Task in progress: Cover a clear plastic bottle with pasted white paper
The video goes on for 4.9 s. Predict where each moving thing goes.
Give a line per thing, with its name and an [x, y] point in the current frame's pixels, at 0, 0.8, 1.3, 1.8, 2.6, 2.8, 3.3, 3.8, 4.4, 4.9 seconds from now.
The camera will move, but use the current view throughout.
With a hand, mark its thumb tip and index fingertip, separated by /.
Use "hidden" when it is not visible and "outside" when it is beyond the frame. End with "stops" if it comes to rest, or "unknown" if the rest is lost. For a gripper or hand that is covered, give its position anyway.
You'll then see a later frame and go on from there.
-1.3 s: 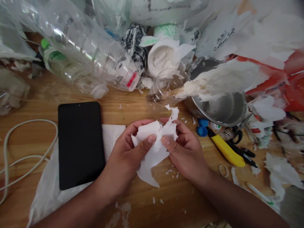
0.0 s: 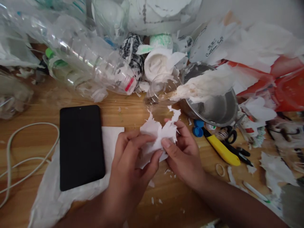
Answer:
torn white paper sheet: [158, 136] [158, 135] [156, 136] [153, 137] [164, 146] [163, 139] [160, 139] [159, 140] [158, 144] [159, 141]
left hand: [157, 152]/[158, 140] [146, 145]/[150, 142] [148, 145]/[152, 145] [146, 145]/[155, 147] [159, 152]/[156, 143] [159, 152]/[156, 143] [156, 147]/[152, 137] [156, 147]/[155, 140] [153, 138]/[147, 131] [159, 145]/[151, 132]
right hand: [161, 140]/[168, 122] [160, 145]/[168, 124] [157, 146]/[165, 126] [159, 144]/[162, 129] [173, 150]/[171, 137] [162, 142]/[161, 142] [161, 143]/[158, 146] [161, 140]/[155, 142] [157, 142]/[156, 140] [158, 141]/[156, 145]

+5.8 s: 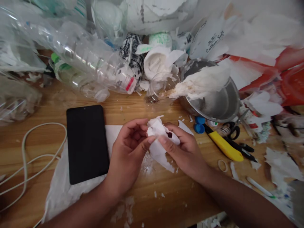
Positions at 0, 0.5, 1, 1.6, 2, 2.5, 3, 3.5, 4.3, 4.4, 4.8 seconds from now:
torn white paper sheet: [159, 136] [161, 138] [163, 142] [160, 134] [156, 133] [153, 132] [162, 124] [171, 125] [174, 133] stops
left hand: [157, 137]/[149, 124] [160, 140]/[153, 126] [163, 144]/[155, 131] [154, 133]/[145, 122] [152, 132]/[146, 121] [148, 140]/[151, 129] [154, 134]/[150, 127] [158, 138]/[154, 129] [160, 140]/[155, 127] [160, 140]/[154, 127] [159, 139]/[151, 124]
right hand: [159, 136]/[155, 134] [160, 136]/[157, 137] [161, 137]/[157, 139] [158, 137]/[158, 126] [156, 149]/[163, 134] [167, 137]/[159, 135] [166, 162]/[175, 166] [164, 135]/[165, 127] [157, 137]/[158, 122] [158, 136]/[157, 135] [158, 136]/[160, 136]

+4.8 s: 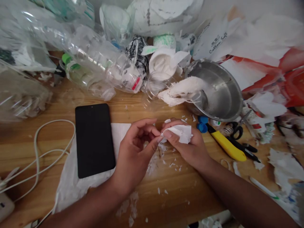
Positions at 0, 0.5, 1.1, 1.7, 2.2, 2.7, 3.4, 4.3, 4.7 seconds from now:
torn white paper sheet: [179, 133] [175, 132] [160, 120] [165, 123] [166, 124] [160, 118] [165, 119] [170, 118] [172, 117]
small white paper strip: hidden hidden hidden hidden hidden hidden hidden [163, 137] [157, 132]
left hand: [163, 137]/[156, 122] [164, 138]/[158, 123] [159, 136]/[155, 122] [160, 135]/[159, 123] [160, 138]/[163, 131] [160, 133]/[156, 124] [165, 136]/[157, 122] [167, 139]/[161, 123] [158, 133]/[153, 118]
right hand: [163, 133]/[164, 134] [165, 133]/[165, 135] [163, 138]/[162, 123] [162, 136]/[164, 137] [166, 139]/[166, 140] [169, 130]/[161, 128] [166, 130]/[162, 134] [166, 130]/[164, 132] [182, 139]/[159, 130]

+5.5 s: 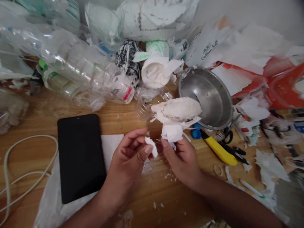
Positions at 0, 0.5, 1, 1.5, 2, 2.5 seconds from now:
torn white paper sheet: [173, 132] [171, 161] [185, 157] hidden hidden hidden
small white paper strip: [152, 146] [151, 149] [158, 155] [164, 182] [160, 176] [163, 173]
left hand: [152, 145]/[147, 131] [152, 148]/[151, 147] [164, 159]/[160, 162] [165, 168]/[161, 181] [150, 156]/[165, 172] [154, 156]/[171, 172]
right hand: [162, 141]/[161, 140] [177, 153]/[169, 153] [192, 193]/[202, 172] [171, 166]/[166, 163] [171, 173]/[166, 167] [174, 168]/[170, 172]

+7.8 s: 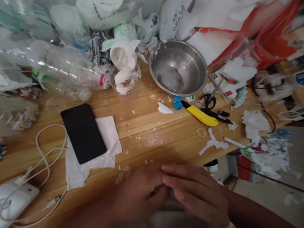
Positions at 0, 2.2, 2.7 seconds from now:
left hand: [175, 185]/[184, 187] [150, 132]/[162, 119] [157, 132]/[168, 121]

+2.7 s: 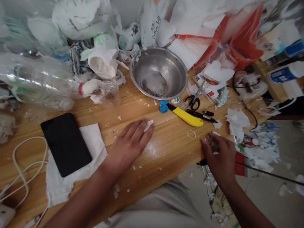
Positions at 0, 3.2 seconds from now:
left hand: [142, 138]/[153, 127] [130, 143]/[125, 132]

